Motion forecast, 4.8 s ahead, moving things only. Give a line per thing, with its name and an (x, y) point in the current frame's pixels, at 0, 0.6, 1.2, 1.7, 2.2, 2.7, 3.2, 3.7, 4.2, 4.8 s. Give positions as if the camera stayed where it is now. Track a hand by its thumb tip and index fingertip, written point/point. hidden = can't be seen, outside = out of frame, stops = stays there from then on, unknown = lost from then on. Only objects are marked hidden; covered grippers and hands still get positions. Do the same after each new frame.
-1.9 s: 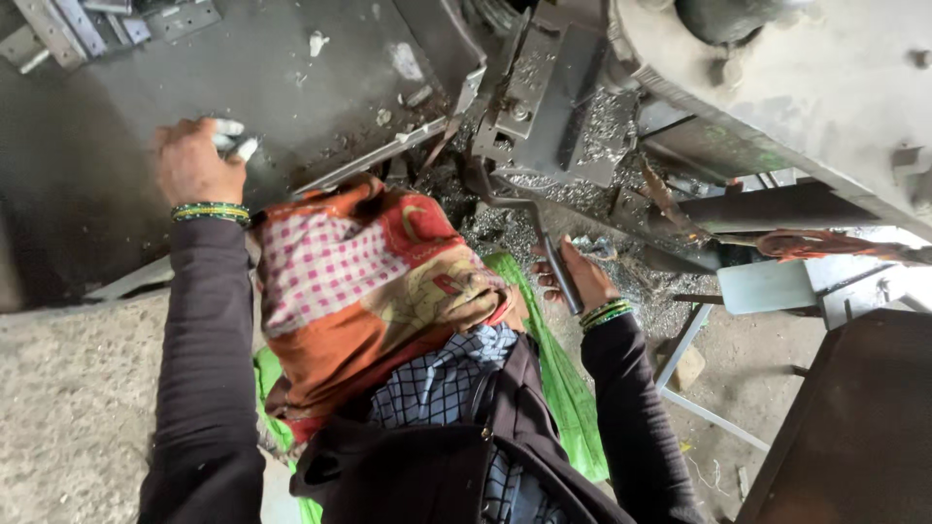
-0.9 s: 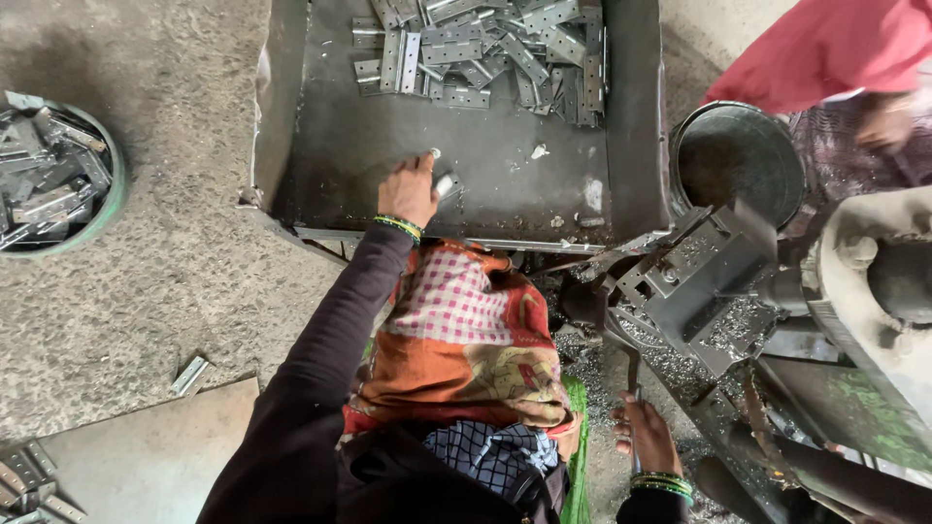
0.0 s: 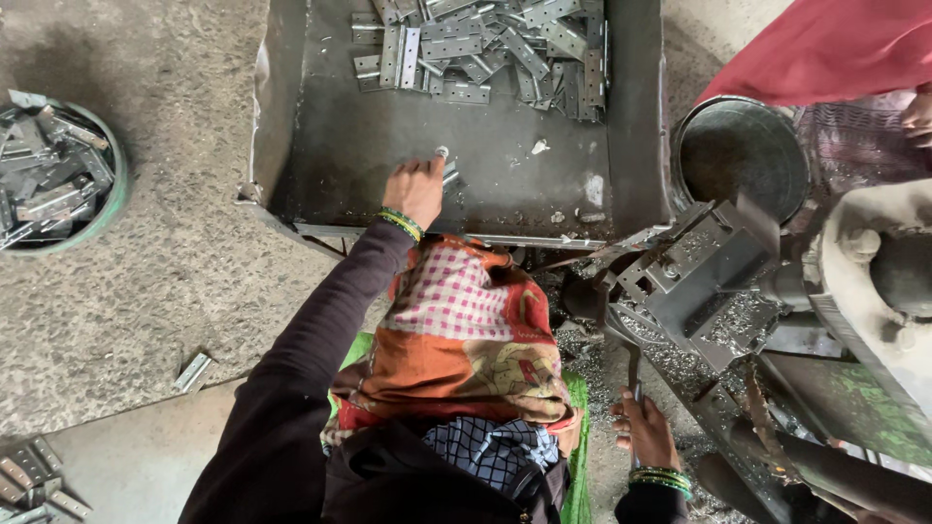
bent metal lever handle: (635, 386) (628, 378) (638, 381) (625, 382) (616, 381) (614, 383) (627, 375) (627, 374) (618, 383) (617, 379)
steel hinge with holes: (449, 173) (597, 250) (680, 309) (688, 306) (701, 293) (695, 295) (703, 294) (693, 295) (698, 290) (709, 286)
left hand: (435, 182)/(438, 158) (588, 247)/(590, 233) (668, 337)/(675, 304) (668, 328)/(692, 297) (675, 317)/(696, 287) (665, 322)/(688, 292) (675, 314)/(699, 288) (667, 316)/(686, 294) (677, 309)/(703, 287) (687, 297)/(712, 275)
right hand: (627, 396)/(617, 393) (618, 403)/(613, 404) (632, 405)/(635, 417) (610, 402)/(612, 398) (597, 405)/(602, 405) (603, 402)/(612, 389) (614, 405)/(619, 405) (616, 404)/(619, 409) (600, 406)/(607, 387) (605, 398)/(611, 396)

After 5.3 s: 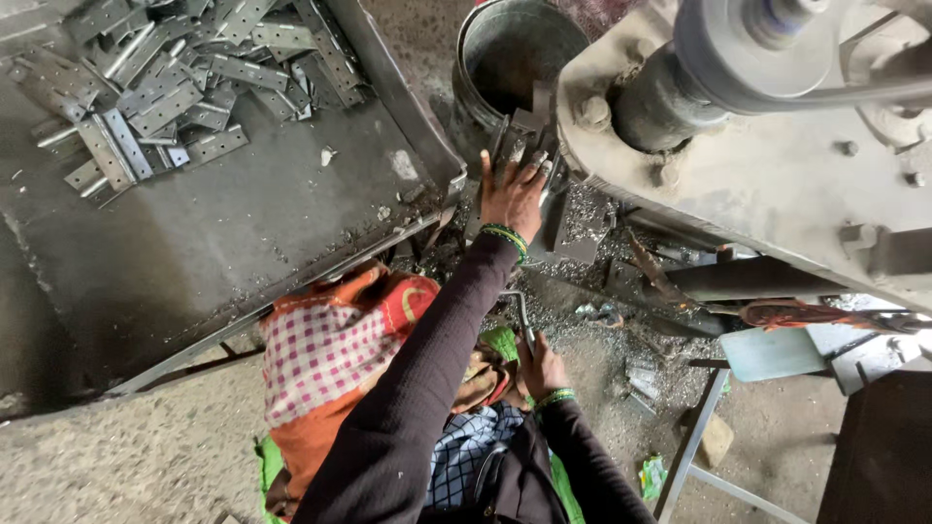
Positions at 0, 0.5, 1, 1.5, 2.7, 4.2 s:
bent metal lever handle: (524, 320) (535, 313) (537, 304) (539, 304) stops
steel hinge with holes: (543, 175) (536, 209) (545, 198) (546, 202) (541, 229) (536, 215)
left hand: (530, 202)/(542, 170) (533, 272)/(526, 233) (509, 248)/(530, 212) (529, 269)/(536, 193) (533, 260)/(530, 215) (539, 253)/(528, 206)
right hand: (516, 343)/(526, 336) (532, 335)/(548, 330) (532, 333)/(550, 325) (533, 333)/(550, 330) (532, 331)/(549, 331) (537, 326)/(555, 321)

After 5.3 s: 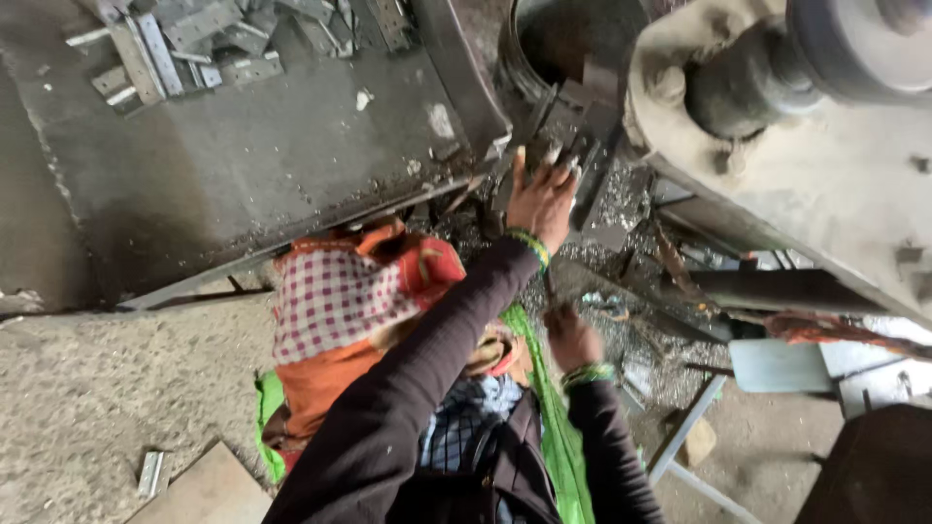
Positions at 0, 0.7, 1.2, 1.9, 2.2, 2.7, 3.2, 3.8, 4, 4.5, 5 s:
bent metal lever handle: (549, 288) (555, 289) (554, 291) (552, 286) (538, 294) (562, 277) (561, 272) (556, 275) (557, 278) (554, 291) (558, 284)
steel hinge with holes: (574, 167) (587, 151) (586, 155) (586, 142) (593, 132) stops
steel hinge with holes: hidden hidden hidden hidden hidden hidden hidden (208, 68) (286, 120) (562, 214) (570, 200)
left hand: (556, 206)/(572, 167) (561, 190)/(572, 168) (563, 192)/(567, 182) (575, 176)/(577, 163) (581, 168)/(581, 160) (428, 168)/(435, 152) outside (206, 47)/(203, 36) (267, 116)/(271, 108) (551, 206)/(538, 174) (560, 234)/(561, 186)
right hand: (546, 318)/(548, 312) (552, 310)/(560, 313) (549, 311)/(562, 316) (552, 316)/(558, 314) (523, 321)/(541, 309) (560, 298)/(570, 295) (546, 285)/(558, 276) (543, 291)/(556, 282) (548, 297)/(560, 295) (544, 310)/(557, 306) (551, 313)/(564, 307)

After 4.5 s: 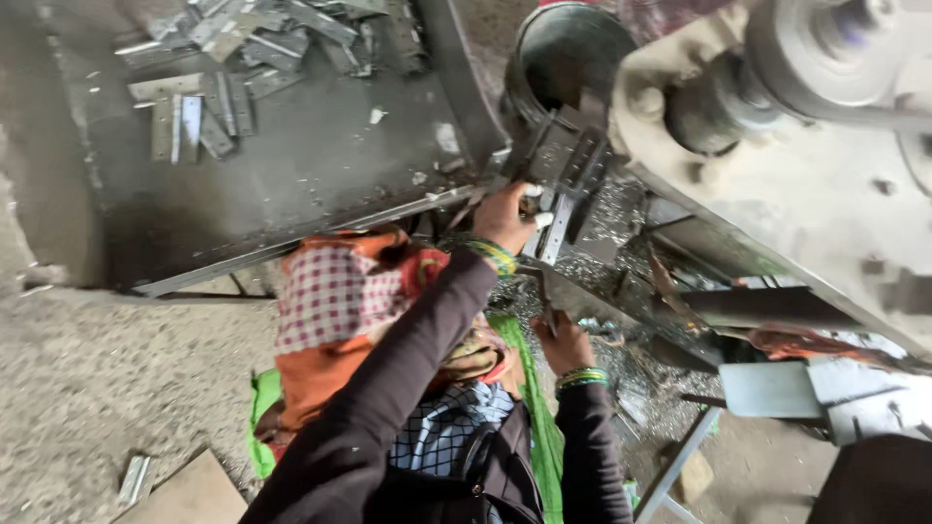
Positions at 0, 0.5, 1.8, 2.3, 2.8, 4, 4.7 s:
steel hinge with holes: (553, 226) (562, 214) (575, 177) (574, 179) (576, 166) (584, 155) (585, 154)
left hand: (544, 218)/(532, 188) (552, 246)/(554, 201) (563, 205)/(573, 175) (557, 205)/(572, 174) (556, 196)/(565, 177) (561, 177)/(571, 169) (565, 183)/(572, 171)
right hand: (536, 321)/(549, 319) (543, 323)/(555, 319) (543, 333)/(543, 319) (546, 325)/(554, 333) (538, 330)/(548, 339) (544, 322)/(555, 328) (541, 325)/(553, 330)

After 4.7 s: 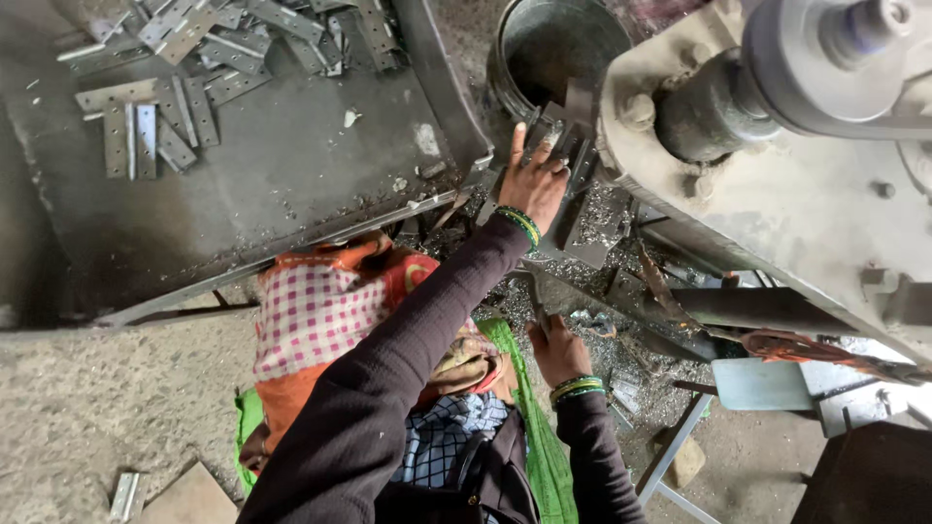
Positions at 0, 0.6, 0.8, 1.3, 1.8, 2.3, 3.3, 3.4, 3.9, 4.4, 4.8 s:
steel hinge with holes: (572, 157) (570, 160) (552, 208) (562, 234) (550, 219) (556, 203) (559, 187) (557, 184) (567, 162) (576, 156) (574, 152)
left hand: (552, 188)/(559, 174) (557, 197)/(563, 163) (553, 263)/(543, 214) (558, 241)/(565, 227) (542, 253)/(549, 205) (550, 237)/(546, 192) (544, 226)/(553, 190) (546, 226)/(554, 192) (553, 211)/(562, 175) (558, 199)/(568, 166) (538, 225)/(550, 201)
right hand: (532, 331)/(544, 335) (529, 333)/(541, 338) (530, 327)/(544, 331) (527, 331)/(540, 331) (529, 331)/(534, 329) (514, 344)/(519, 336) (521, 341)/(524, 322) (515, 335)/(529, 328) (523, 332)/(529, 333) stops

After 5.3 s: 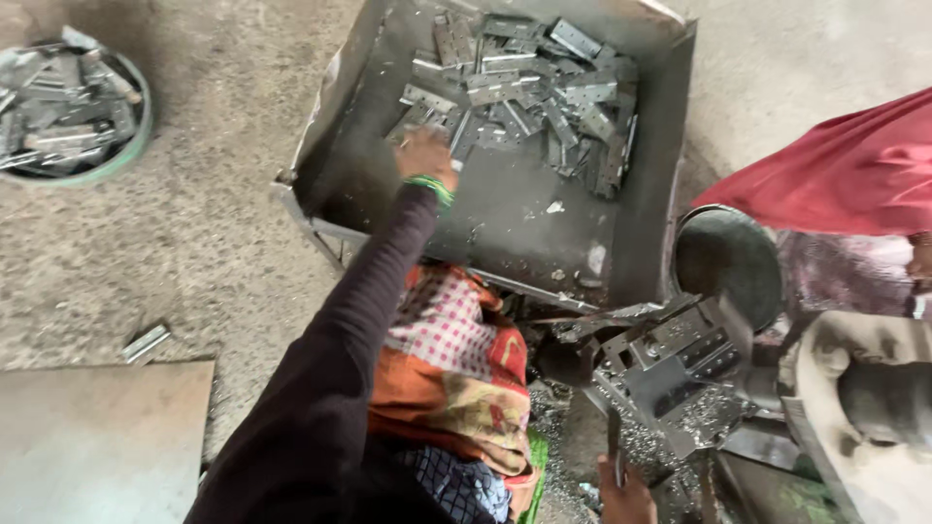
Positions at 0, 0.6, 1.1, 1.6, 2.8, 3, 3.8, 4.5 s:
bent metal lever handle: (615, 438) (608, 441) (605, 447) (601, 453) (589, 461) (568, 456) (571, 456) (585, 453)
steel hinge with holes: hidden (422, 171) (427, 189) (669, 388) (665, 386) (668, 384) (661, 385) (672, 378)
left hand: (446, 164)/(438, 137) (405, 195)/(402, 166) (419, 199)/(414, 179) (636, 387)/(664, 384) (644, 414)/(661, 378) (640, 410)/(664, 378) (633, 401)/(665, 376) (649, 389)/(670, 372)
right hand: (601, 457)/(614, 467) (597, 459)/(606, 471) (591, 461)/(605, 471) (590, 468)/(602, 477) (576, 478)/(580, 478) (554, 469)/(559, 475) (556, 461)/(561, 464) (570, 470)/(574, 477)

